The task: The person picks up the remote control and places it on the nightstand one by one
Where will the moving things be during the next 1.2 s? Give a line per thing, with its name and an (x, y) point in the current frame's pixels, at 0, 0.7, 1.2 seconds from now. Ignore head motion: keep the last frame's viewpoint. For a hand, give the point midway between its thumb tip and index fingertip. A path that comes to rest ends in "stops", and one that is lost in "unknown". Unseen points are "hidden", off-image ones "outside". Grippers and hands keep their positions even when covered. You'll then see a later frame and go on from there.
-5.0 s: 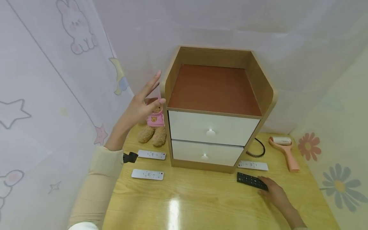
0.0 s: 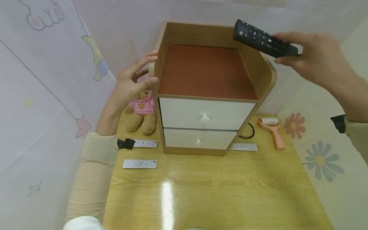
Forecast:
black remote control: (266, 40) (228, 41) (212, 44)
right hand: (272, 50) (237, 43) (221, 44)

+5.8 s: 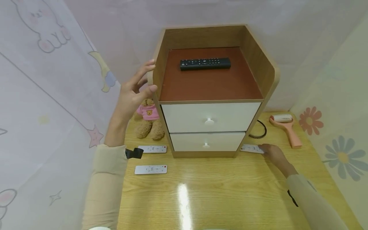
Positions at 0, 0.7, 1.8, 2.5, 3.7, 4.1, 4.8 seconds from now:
white remote control: (254, 149) (260, 148) (275, 128) (285, 115) (305, 90) (310, 78) (307, 57)
right hand: (256, 150) (264, 152) (280, 135) (289, 123) (310, 96) (314, 86) (314, 65)

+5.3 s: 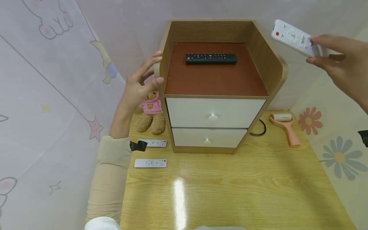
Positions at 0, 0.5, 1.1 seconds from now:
white remote control: (300, 40) (273, 33) (241, 36)
right hand: (306, 49) (285, 41) (256, 41)

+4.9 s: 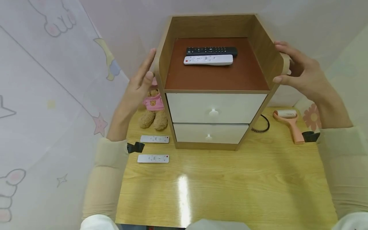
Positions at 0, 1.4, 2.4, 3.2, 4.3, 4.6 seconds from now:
white remote control: (154, 158) (156, 159) (146, 138) (141, 126) (140, 107) (139, 98)

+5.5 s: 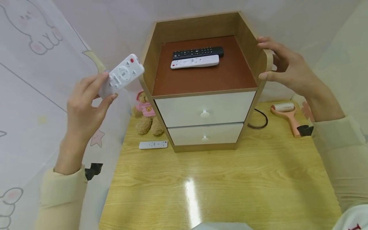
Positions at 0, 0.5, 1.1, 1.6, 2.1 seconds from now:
white remote control: (121, 76) (130, 56) (142, 47) (154, 39) (168, 35)
left hand: (108, 86) (112, 66) (124, 54) (137, 44) (151, 40)

